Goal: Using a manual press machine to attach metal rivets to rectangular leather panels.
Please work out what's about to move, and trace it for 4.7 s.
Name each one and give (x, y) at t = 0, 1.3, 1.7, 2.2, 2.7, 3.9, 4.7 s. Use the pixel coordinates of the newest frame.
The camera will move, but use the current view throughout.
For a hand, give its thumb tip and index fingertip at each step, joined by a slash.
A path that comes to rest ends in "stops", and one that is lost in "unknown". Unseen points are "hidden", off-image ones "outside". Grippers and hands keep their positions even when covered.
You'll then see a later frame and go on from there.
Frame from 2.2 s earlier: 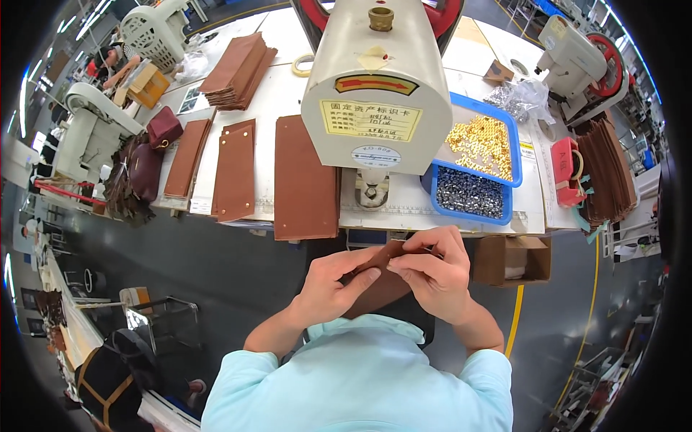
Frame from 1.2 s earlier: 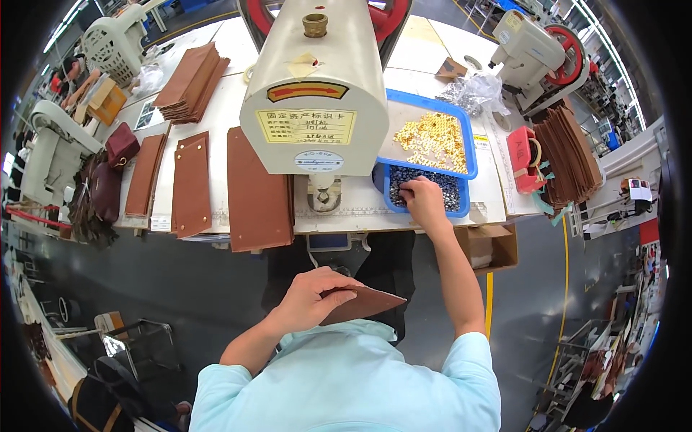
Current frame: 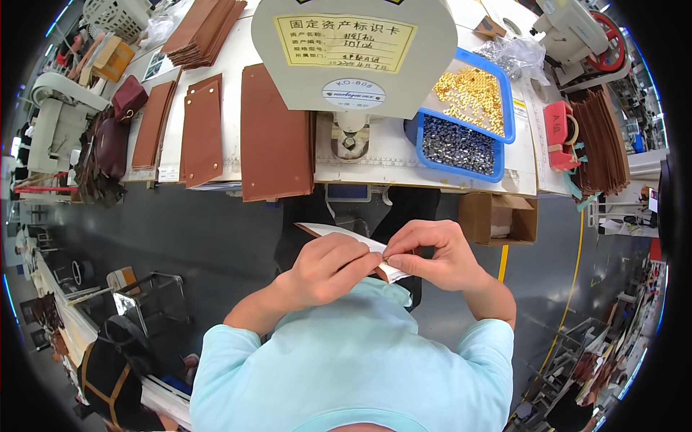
brown rectangular leather panel: (355, 248) (376, 257) (384, 231) (368, 241) (387, 252) (363, 246) (379, 243)
left hand: (377, 266)/(376, 257) (379, 264)/(383, 244) (368, 241)/(389, 217) (351, 231)/(347, 199) (369, 222)/(379, 210) (370, 238)/(371, 224) (367, 256)/(369, 254)
right hand: (395, 263)/(389, 257) (376, 251)/(383, 244) (446, 112)/(447, 96) (453, 86)/(452, 83) (383, 214)/(378, 207) (380, 228)/(382, 206) (429, 157)/(426, 151)

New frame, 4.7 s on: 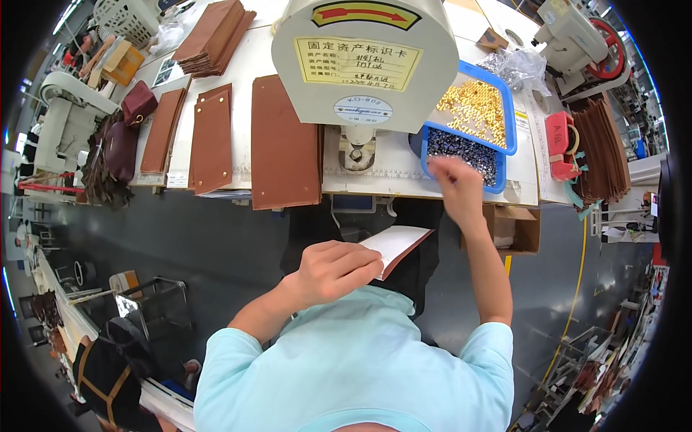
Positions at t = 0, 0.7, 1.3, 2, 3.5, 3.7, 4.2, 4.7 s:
brown rectangular leather panel: (384, 252) (378, 262) (381, 256) (378, 255) (386, 241) (382, 229) (375, 238) (373, 250)
left hand: (372, 264)/(375, 263) (374, 262)/(372, 254) (376, 260)/(377, 249) (386, 270)/(386, 249) (374, 238)/(374, 230) (367, 233)/(368, 222) (370, 210)/(373, 193) (377, 215)/(388, 202)
right hand: (434, 169)/(431, 163) (390, 255)/(384, 255) (387, 264)/(390, 249) (382, 256)/(381, 251) (447, 112)/(449, 107) (443, 107)/(442, 104) (464, 113)/(465, 109) (390, 216)/(395, 207)

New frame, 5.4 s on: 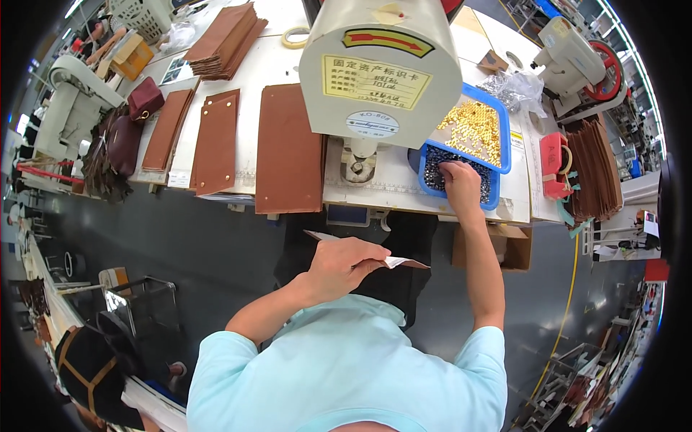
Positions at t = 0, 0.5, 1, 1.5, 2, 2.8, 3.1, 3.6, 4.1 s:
left hand: (380, 261)/(384, 253) (378, 263)/(378, 257) (377, 265)/(381, 259) (377, 266)/(378, 258) (364, 264)/(365, 257) (378, 258)/(376, 239) (372, 248)/(372, 223) (364, 248)/(374, 234) (361, 236)/(370, 214)
right hand: (443, 170)/(440, 165) (449, 175)/(446, 168) (391, 255)/(384, 236) (389, 257)/(385, 245) (374, 267)/(374, 246) (377, 250)/(390, 242) (388, 238)/(384, 216) (446, 123)/(443, 122) (392, 224)/(392, 220)

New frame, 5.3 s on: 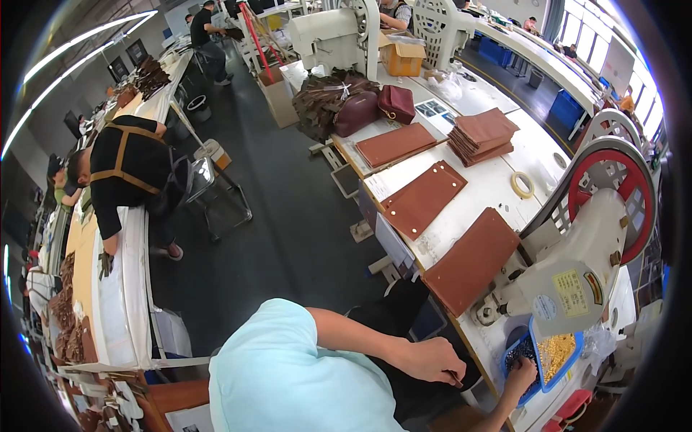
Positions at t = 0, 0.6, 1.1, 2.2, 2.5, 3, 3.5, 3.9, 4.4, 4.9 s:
brown rectangular leather panel: (454, 378) (448, 383) (443, 375) (452, 388) (457, 376) (446, 384) (442, 375) (447, 352) (441, 355) (427, 192)
left hand: (450, 384)/(454, 379) (447, 385)/(445, 378) (442, 375)/(436, 369) (445, 383)/(449, 379) (455, 382)/(464, 368) (438, 395)/(443, 378) (454, 363)/(458, 356) (439, 325)/(440, 319) (403, 325)/(412, 320) (401, 193)/(397, 182)
right hand: (517, 362)/(521, 357) (495, 368)/(496, 364) (450, 379)/(451, 374) (438, 394)/(453, 383) (452, 379)/(459, 376) (444, 383)/(452, 382) (444, 381)/(449, 376) (477, 382)/(483, 376) (471, 391)/(492, 358) (495, 381)/(495, 376)

